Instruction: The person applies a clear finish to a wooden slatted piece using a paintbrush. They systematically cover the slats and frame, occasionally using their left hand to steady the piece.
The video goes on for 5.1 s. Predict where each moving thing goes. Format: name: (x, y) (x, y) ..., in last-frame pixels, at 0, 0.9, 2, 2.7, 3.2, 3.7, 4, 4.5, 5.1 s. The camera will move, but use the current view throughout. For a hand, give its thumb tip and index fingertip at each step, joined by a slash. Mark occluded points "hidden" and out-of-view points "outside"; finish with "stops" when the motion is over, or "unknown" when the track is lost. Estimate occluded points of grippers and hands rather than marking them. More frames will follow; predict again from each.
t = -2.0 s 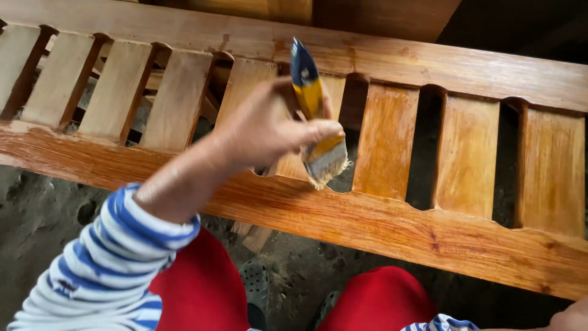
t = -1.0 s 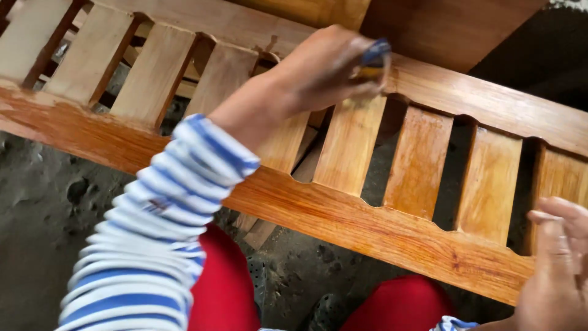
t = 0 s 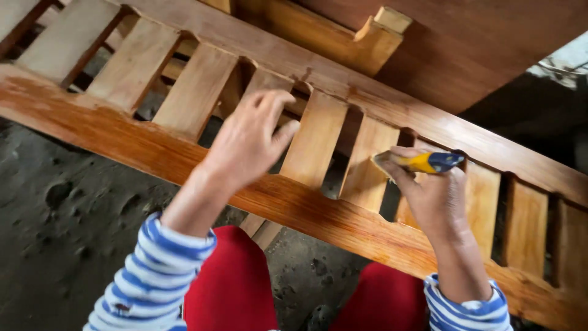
paintbrush with yellow and blue handle: (416, 163) (400, 181) (412, 138) (407, 125) (422, 187) (442, 131) (431, 207) (438, 135) (416, 214)
left hand: (294, 126)/(293, 100) (313, 130)/(294, 95) (317, 135)/(298, 88) stops
right hand: (378, 162)/(387, 151) (364, 189)/(377, 180) (379, 150)/(396, 138) (358, 135)/(381, 135) (393, 199)/(387, 185) (413, 132)/(423, 128) (399, 217)/(403, 202) (410, 130)/(419, 125) (385, 221)/(385, 207)

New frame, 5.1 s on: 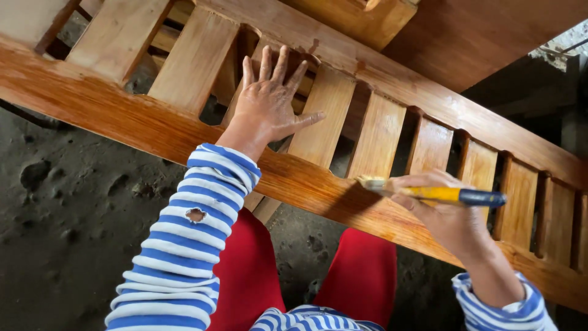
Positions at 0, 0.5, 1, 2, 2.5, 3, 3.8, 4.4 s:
paintbrush with yellow and blue handle: (428, 192) (430, 103) (450, 158) (422, 137) (427, 98) (410, 170) (421, 145) (484, 118)
right hand: (396, 199)/(396, 186) (400, 114)/(403, 106) (418, 152)/(427, 147) (395, 135)/(402, 131) (395, 103)/(397, 101) (378, 188)/(380, 171) (388, 143)/(387, 144) (455, 105)/(461, 106)

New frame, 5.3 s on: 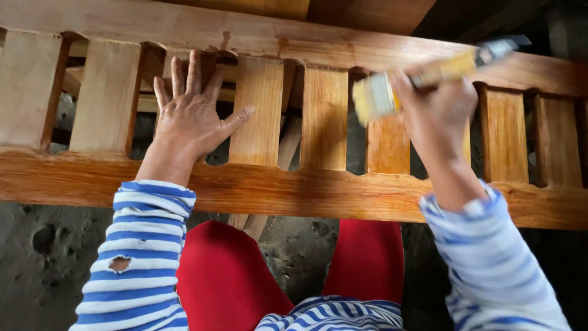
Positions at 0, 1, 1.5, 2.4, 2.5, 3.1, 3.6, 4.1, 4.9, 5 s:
paintbrush with yellow and blue handle: (435, 74) (406, 79) (454, 46) (390, 75) (390, 63) (390, 68) (433, 38) (409, 37) (530, 31) (539, 25)
right hand: (394, 71)/(401, 80) (374, 81)/(383, 83) (421, 30)/(431, 36) (362, 75)/(367, 80) (373, 59)/(378, 73) (368, 60)/(369, 66) (412, 24)/(416, 29) (382, 26)/(388, 34) (528, 6)/(525, 23) (520, 5)/(530, 17)

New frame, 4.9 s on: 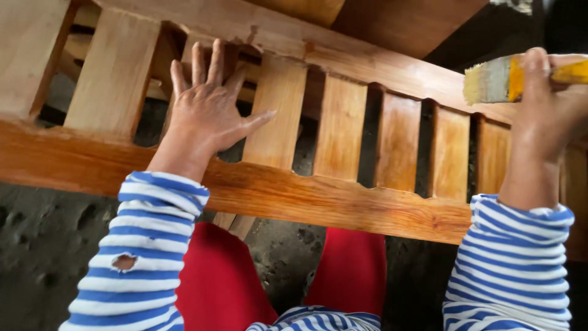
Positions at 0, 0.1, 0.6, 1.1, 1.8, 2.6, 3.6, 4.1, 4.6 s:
paintbrush with yellow and blue handle: (537, 75) (544, 71) (381, 20) (521, 63) (473, 43) (438, 53) (402, 45) (445, 45) (413, 53)
left hand: (273, 114)/(242, 68) (275, 112)/(242, 64) (267, 114)/(244, 69) (273, 114)/(242, 67) (271, 105)/(240, 66) (268, 102)/(241, 70) (269, 104)/(238, 74) (276, 107)/(243, 71) (273, 109)/(244, 71)
right hand: (539, 52)/(533, 68) (530, 51)/(536, 62) (357, 8)/(365, 17) (507, 47)/(512, 59) (454, 28)/(480, 42) (423, 39)/(424, 53) (388, 30)/(404, 35) (429, 41)/(439, 48) (392, 45)/(413, 47)

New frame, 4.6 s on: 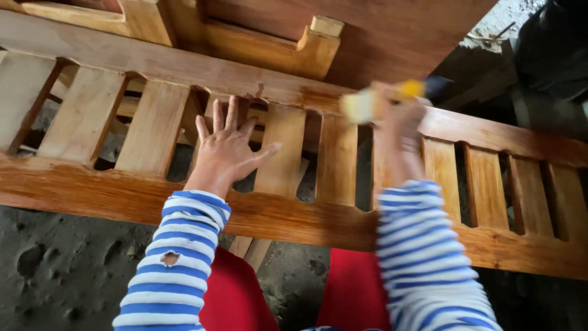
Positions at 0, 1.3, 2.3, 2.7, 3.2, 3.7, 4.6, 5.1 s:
paintbrush with yellow and blue handle: (397, 95) (462, 93) (366, 172) (336, 94) (381, 99) (363, 85) (423, 135) (430, 188)
left hand: (279, 147)/(255, 118) (281, 150)/(255, 121) (360, 182)/(358, 166) (359, 105)/(356, 99) (386, 96)/(377, 98) (351, 83)/(362, 79) (436, 141)/(435, 139) (452, 196)/(453, 187)
right hand: (379, 90)/(396, 90) (451, 84)/(474, 97) (363, 173)/(376, 170) (396, 233)/(395, 230) (459, 188)/(466, 176) (457, 202)/(461, 191) (358, 295)/(350, 295) (347, 289)/(346, 289)

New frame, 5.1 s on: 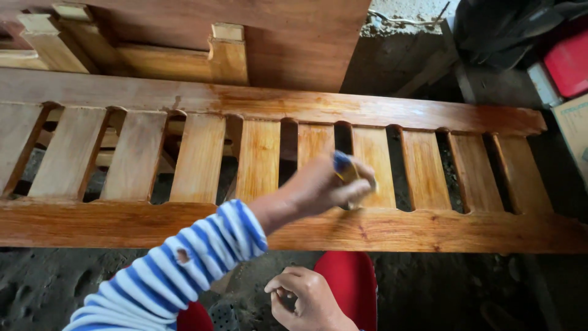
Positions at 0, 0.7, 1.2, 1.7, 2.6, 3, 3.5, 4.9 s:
paintbrush with yellow and blue handle: (347, 178) (354, 168) (331, 207) (324, 136) (267, 156) (227, 178) (200, 194) (187, 102)
left hand: (368, 183)/(371, 174) (371, 177)/(370, 175) (312, 202)/(335, 213) (326, 140)/(320, 146) (254, 157)/(278, 156) (242, 190)/(249, 186) (197, 201)/(221, 194) (204, 115)/(205, 108)
right hand: (275, 294)/(270, 294) (278, 296)/(272, 294) (271, 288)/(269, 286) (275, 292)/(271, 290) (260, 280)/(255, 278) (233, 312)/(230, 304) (242, 297)/(239, 292) (345, 174)/(346, 156)

